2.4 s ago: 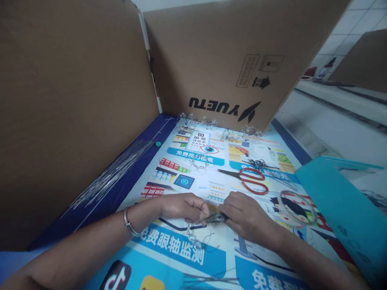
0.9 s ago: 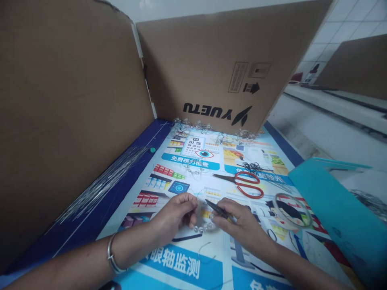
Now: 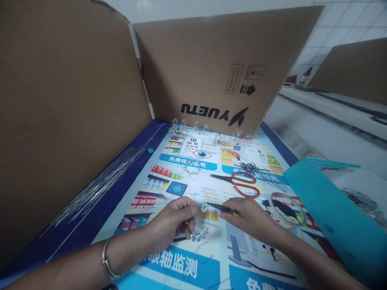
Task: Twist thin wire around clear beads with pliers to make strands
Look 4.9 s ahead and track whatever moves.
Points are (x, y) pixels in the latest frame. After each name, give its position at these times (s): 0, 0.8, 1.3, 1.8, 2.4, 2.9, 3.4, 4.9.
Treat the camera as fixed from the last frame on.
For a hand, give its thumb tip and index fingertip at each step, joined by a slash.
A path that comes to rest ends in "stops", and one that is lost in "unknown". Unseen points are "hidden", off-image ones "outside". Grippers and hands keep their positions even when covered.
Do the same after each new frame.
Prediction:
left hand: (198, 207)/(194, 215) (198, 204)/(194, 202) (207, 203)/(201, 206) (197, 196)/(196, 207) (195, 196)/(194, 207) (197, 200)/(199, 196) (200, 207)/(199, 206) (197, 197)/(202, 204)
right hand: (222, 212)/(227, 219) (222, 211)/(226, 214) (225, 211)/(229, 215) (220, 206)/(223, 210) (219, 212)/(222, 218) (216, 211)/(224, 220) (219, 215)/(225, 223) (220, 216)/(221, 216)

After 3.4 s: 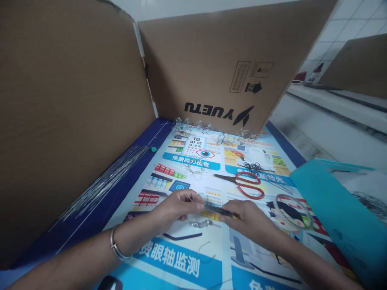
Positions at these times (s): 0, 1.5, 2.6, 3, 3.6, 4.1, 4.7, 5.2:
left hand: (203, 206)/(202, 206) (200, 197)/(204, 204) (203, 195)/(205, 203) (202, 195)/(204, 203) stops
right hand: (222, 216)/(228, 223) (223, 216)/(224, 216) (224, 215)/(225, 217) (223, 214)/(224, 215) (221, 215)/(222, 219) (222, 214)/(220, 214) (222, 215)/(222, 217) (222, 214)/(222, 218)

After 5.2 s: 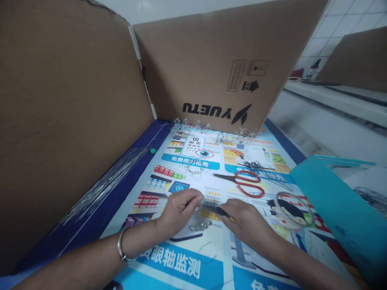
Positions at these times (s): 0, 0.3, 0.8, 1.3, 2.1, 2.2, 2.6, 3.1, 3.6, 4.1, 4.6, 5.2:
yellow-handled pliers: (223, 212) (223, 210) (223, 213) (222, 211) (216, 246) (215, 245) (213, 246) (222, 229) (249, 200) outside (225, 273) (230, 244)
curved wire scrap: (203, 245) (203, 245) (203, 245) (203, 245) (203, 249) (202, 248) (201, 250) (210, 236) hidden hidden hidden hidden
short thin wire piece: hidden hidden hidden hidden hidden hidden hidden hidden hidden outside (201, 282) (207, 245)
left hand: (200, 198)/(203, 205) (198, 196)/(201, 203) (200, 197)/(203, 204) (200, 197)/(201, 204) (197, 194)/(196, 201) (197, 194)/(196, 201) (198, 195)/(196, 203) stops
right hand: (222, 214)/(222, 218) (220, 212)/(220, 215) (220, 214)/(223, 220) (220, 214)/(222, 217) (228, 240)/(231, 247) (227, 237)/(229, 245) (224, 238)/(226, 246) (231, 222)/(233, 229) (262, 197)/(260, 202) (229, 282)/(237, 287) (239, 267)/(241, 275) (243, 240)/(242, 249)

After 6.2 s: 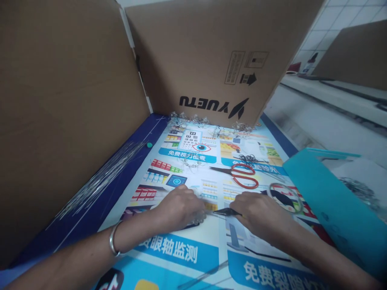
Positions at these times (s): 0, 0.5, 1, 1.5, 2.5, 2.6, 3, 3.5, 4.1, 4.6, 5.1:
yellow-handled pliers: (229, 212) (231, 211) (223, 208) (212, 190) (205, 178) (205, 178) (210, 176) (215, 174) stops
clear bead strand: (198, 217) (207, 219) (205, 217) (196, 218) (192, 213) (192, 215) (192, 214) (193, 211) stops
short thin wire piece: (210, 212) (208, 204) (203, 200) hidden hidden hidden hidden hidden hidden hidden hidden
left hand: (202, 211)/(202, 213) (203, 219)/(208, 223) (201, 208)/(199, 213) (194, 194)/(193, 195) (186, 181)/(188, 186) (187, 182)/(188, 186) (193, 178)/(193, 183) (198, 175)/(199, 176) stops
right hand: (239, 210)/(236, 214) (222, 216)/(229, 223) (218, 215)/(227, 220) (211, 200)/(209, 200) (206, 182)/(205, 183) (206, 182)/(205, 184) (208, 183)/(209, 184) (207, 178)/(209, 179) stops

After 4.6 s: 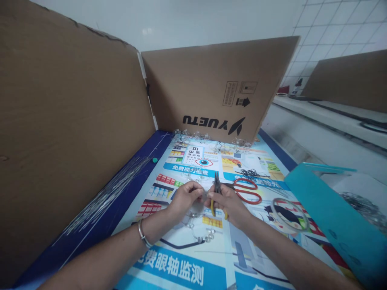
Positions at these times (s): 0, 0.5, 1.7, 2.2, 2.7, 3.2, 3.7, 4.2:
yellow-handled pliers: (218, 189) (218, 189) (219, 189) (215, 190) (209, 194) (208, 197) (207, 197) (212, 199)
left hand: (204, 191)/(202, 192) (204, 191)/(203, 193) (205, 193)/(202, 194) (206, 189)/(205, 197) (195, 179)/(194, 186) (197, 181)/(195, 188) (197, 181)/(195, 189) (197, 182)/(198, 190)

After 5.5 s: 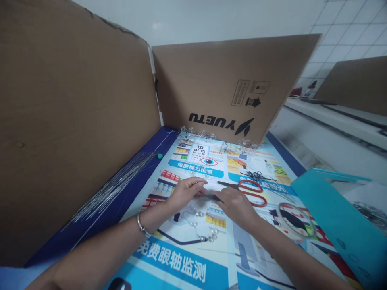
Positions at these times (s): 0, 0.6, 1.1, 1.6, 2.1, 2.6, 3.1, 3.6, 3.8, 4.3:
yellow-handled pliers: (214, 196) (213, 194) (208, 201) (208, 202) (207, 202) (207, 202) (207, 202) (209, 200) (211, 199) (214, 204)
clear bead strand: (201, 226) (201, 228) (201, 230) (201, 230) (201, 230) (201, 230) (201, 230) (202, 230) (202, 231) (202, 235)
left hand: (204, 184)/(207, 184) (207, 185)/(207, 188) (207, 186)/(207, 190) (206, 188)/(207, 191) (206, 190)/(207, 192) (206, 190)/(208, 192) (208, 187)/(207, 192) (207, 182)/(206, 186) (205, 182)/(207, 185) (208, 187)/(211, 190)
right hand: (218, 198)/(217, 199) (221, 193)/(216, 190) (217, 198)/(212, 193) (216, 200)/(211, 196) (215, 200)/(210, 196) (215, 200)/(211, 196) (216, 199)/(212, 196) (218, 197)/(215, 200) (219, 199)/(216, 203) (219, 205)/(215, 208)

